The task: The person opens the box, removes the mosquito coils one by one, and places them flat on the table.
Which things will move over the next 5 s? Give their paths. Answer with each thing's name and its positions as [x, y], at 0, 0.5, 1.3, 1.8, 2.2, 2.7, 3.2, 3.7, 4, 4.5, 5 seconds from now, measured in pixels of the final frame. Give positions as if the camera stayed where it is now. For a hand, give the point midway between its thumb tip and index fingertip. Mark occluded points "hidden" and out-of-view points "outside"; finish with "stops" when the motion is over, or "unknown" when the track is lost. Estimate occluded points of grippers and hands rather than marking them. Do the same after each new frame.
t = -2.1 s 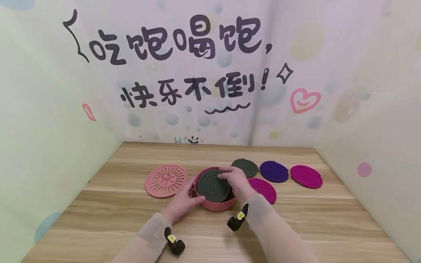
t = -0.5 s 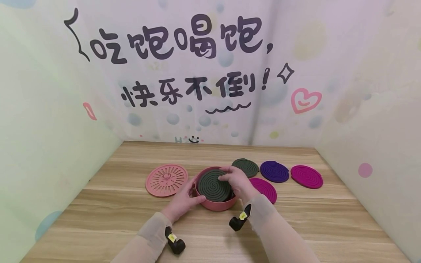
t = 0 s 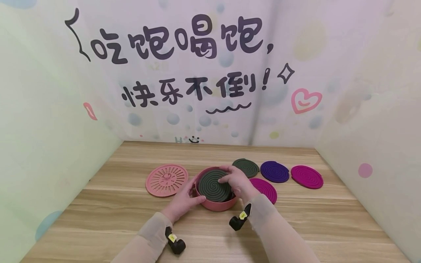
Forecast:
dark green mosquito coil: [214, 186] [215, 186] [219, 180] [235, 174] [254, 176] [276, 183] [287, 190] [297, 196] stops
right hand: [218, 175] [218, 176] [225, 170] [240, 166] [259, 168] [281, 175] unknown

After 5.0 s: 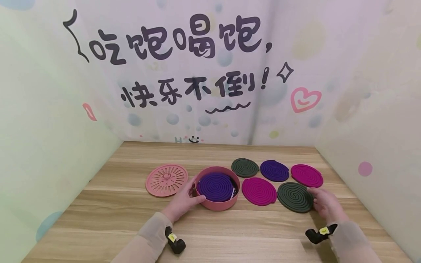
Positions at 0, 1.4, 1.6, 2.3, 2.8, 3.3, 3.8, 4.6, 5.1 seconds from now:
right hand: [304, 187] [320, 187] [319, 187] [314, 185] [318, 185] [282, 167] [242, 162] [226, 167] [223, 170]

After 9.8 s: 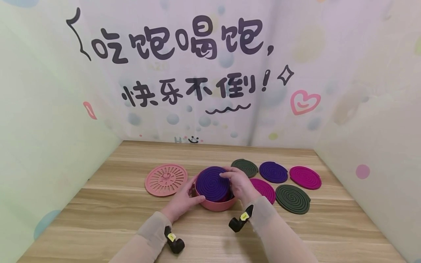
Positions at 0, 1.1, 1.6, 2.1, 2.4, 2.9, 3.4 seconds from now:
purple mosquito coil: [212, 183] [213, 183] [215, 181] [219, 179] [223, 177] [237, 176] [260, 176]
right hand: [220, 172] [221, 173] [224, 171] [229, 170] [233, 169] [246, 168] [269, 170]

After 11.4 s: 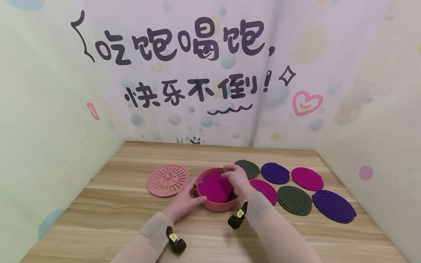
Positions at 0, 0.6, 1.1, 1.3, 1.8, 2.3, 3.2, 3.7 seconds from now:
magenta mosquito coil: [215, 188] [215, 186] [214, 186] [214, 186] [214, 186] [214, 186] [225, 177] [243, 178]
right hand: [222, 171] [220, 173] [221, 172] [219, 172] [218, 175] [219, 175] [233, 168] [250, 170]

